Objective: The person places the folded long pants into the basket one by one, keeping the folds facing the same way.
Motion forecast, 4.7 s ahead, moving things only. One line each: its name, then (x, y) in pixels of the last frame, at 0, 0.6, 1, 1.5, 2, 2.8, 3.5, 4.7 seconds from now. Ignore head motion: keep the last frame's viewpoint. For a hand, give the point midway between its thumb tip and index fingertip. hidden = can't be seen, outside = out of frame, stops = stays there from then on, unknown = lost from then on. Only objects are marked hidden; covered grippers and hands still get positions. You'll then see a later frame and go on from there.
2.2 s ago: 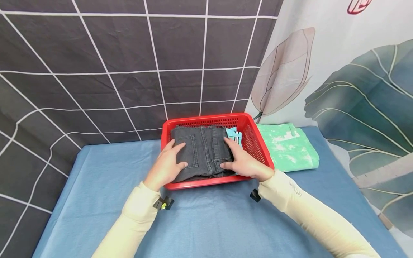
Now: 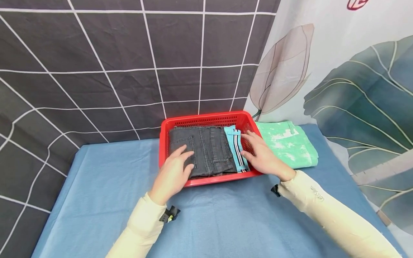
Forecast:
left hand: (196, 160) (213, 163) (228, 168) (248, 178) (267, 191) (273, 193) (279, 188) (278, 185)
right hand: (245, 144) (270, 136) (278, 133) (284, 131) (283, 131) (279, 131) (279, 133) (278, 135)

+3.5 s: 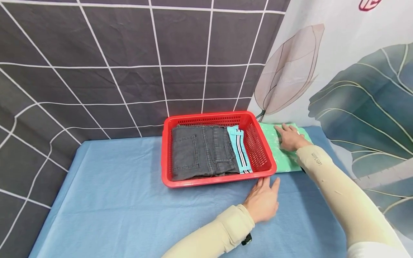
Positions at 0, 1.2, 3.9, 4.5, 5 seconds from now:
folded green and white tie-dye pants: (290, 147) (290, 149) hidden (302, 176) (304, 178)

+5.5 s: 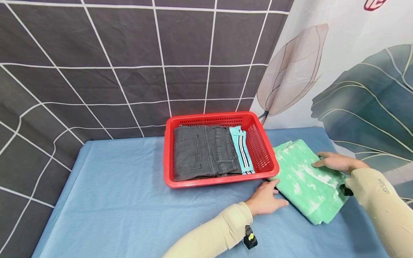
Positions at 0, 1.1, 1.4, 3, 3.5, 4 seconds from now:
folded green and white tie-dye pants: (309, 181) (313, 188) (314, 191) (319, 192) (317, 189) (313, 187)
left hand: (288, 191) (292, 190) (292, 189) (301, 188) (297, 185) (293, 183)
right hand: (320, 159) (329, 169) (331, 172) unknown

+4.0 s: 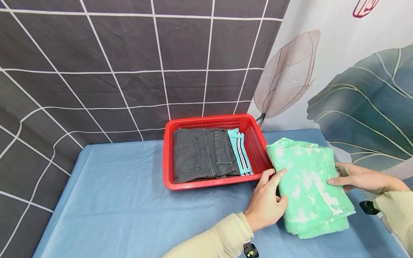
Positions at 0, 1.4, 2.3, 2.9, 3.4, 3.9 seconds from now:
folded green and white tie-dye pants: (310, 186) (300, 180) (291, 175) (283, 171) (275, 168) (266, 167)
left hand: (290, 182) (279, 177) (264, 171) (255, 168) (245, 164) (235, 163)

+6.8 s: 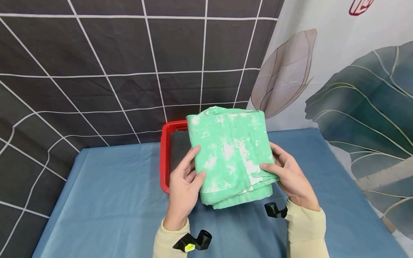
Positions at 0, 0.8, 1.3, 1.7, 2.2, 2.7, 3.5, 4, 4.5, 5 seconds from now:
folded green and white tie-dye pants: (230, 156) (226, 155) (221, 155) (219, 153) (216, 152) (214, 151) (214, 149) stops
left hand: (204, 159) (199, 160) (195, 159) (193, 160) (189, 161) (186, 161) (190, 161) (188, 160) stops
right hand: (265, 153) (260, 152) (257, 151) (254, 153) (251, 156) (249, 157) (248, 153) (247, 152) (245, 152) unknown

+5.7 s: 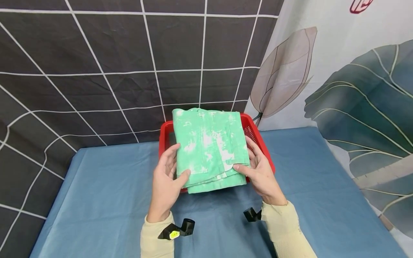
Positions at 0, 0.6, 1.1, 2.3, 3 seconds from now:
left hand: (186, 157) (185, 157) (184, 156) (188, 158) (195, 167)
right hand: (242, 151) (240, 150) (239, 149) (235, 157) (234, 159)

